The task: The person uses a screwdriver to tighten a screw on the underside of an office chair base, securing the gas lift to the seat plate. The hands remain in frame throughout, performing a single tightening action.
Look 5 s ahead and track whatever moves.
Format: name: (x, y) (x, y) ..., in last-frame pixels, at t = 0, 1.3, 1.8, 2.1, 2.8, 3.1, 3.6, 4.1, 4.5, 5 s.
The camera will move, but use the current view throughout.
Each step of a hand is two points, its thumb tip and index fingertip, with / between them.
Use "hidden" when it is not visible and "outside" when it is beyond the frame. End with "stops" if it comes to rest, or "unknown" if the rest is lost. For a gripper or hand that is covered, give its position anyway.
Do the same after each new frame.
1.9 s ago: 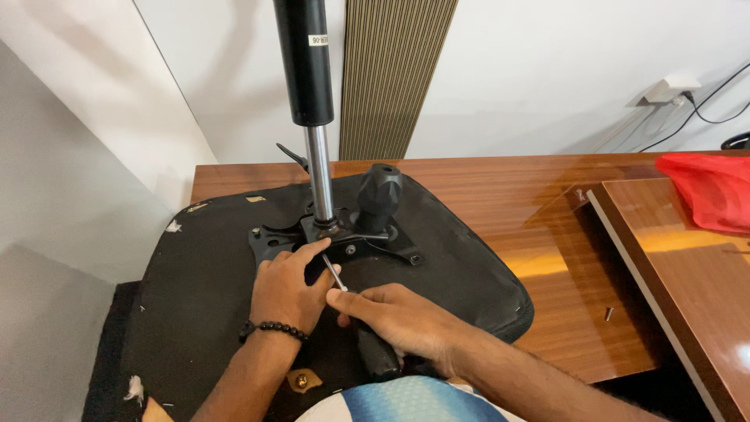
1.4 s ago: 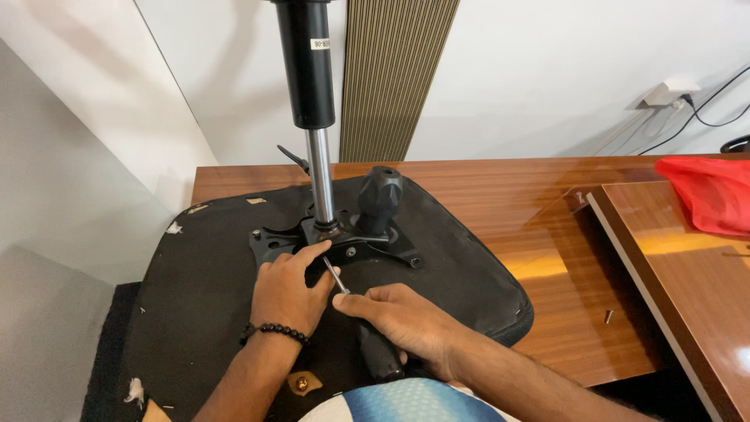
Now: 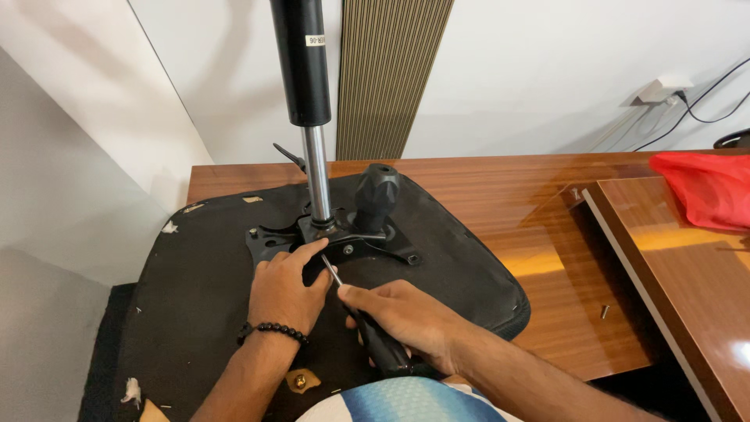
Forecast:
right hand: (344, 289)/(353, 328) (352, 290)/(355, 327) (348, 292)/(356, 322) (359, 281)/(352, 326) (342, 297)/(355, 323) (353, 298)/(361, 321) (344, 299)/(361, 318) (359, 279)/(351, 320) (349, 291)/(358, 320) (343, 299)/(361, 316)

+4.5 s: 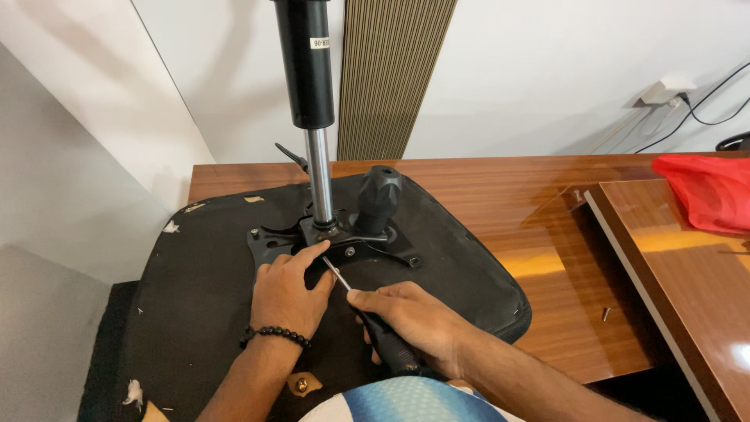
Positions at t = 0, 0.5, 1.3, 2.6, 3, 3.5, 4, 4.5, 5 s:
left hand: (332, 276)/(323, 246) (334, 275)/(324, 246) (332, 274)/(324, 245) (340, 276)/(324, 245) (339, 277)/(323, 246) (334, 275)/(324, 245) (332, 275)/(323, 244) (353, 284)/(321, 247) (348, 281)/(324, 245)
right hand: (351, 293)/(360, 322) (345, 301)/(363, 318) (350, 299)/(360, 328) (353, 294)/(354, 328) (349, 299)/(363, 320) (346, 299)/(360, 320) (345, 292)/(355, 327) (356, 282)/(348, 334) (361, 287)/(354, 331)

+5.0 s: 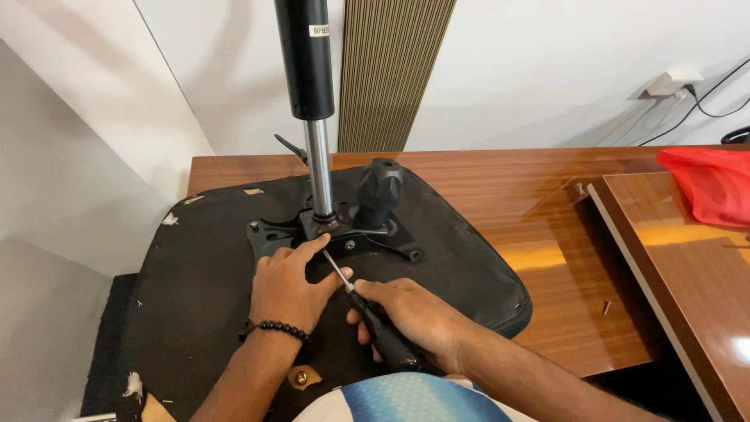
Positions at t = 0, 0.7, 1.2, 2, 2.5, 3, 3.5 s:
left hand: (349, 274)/(325, 238) (342, 272)/(323, 240) (334, 269)/(324, 239) (339, 268)/(324, 239) (337, 268)/(324, 239) (336, 269)/(324, 240) (348, 275)/(324, 242)

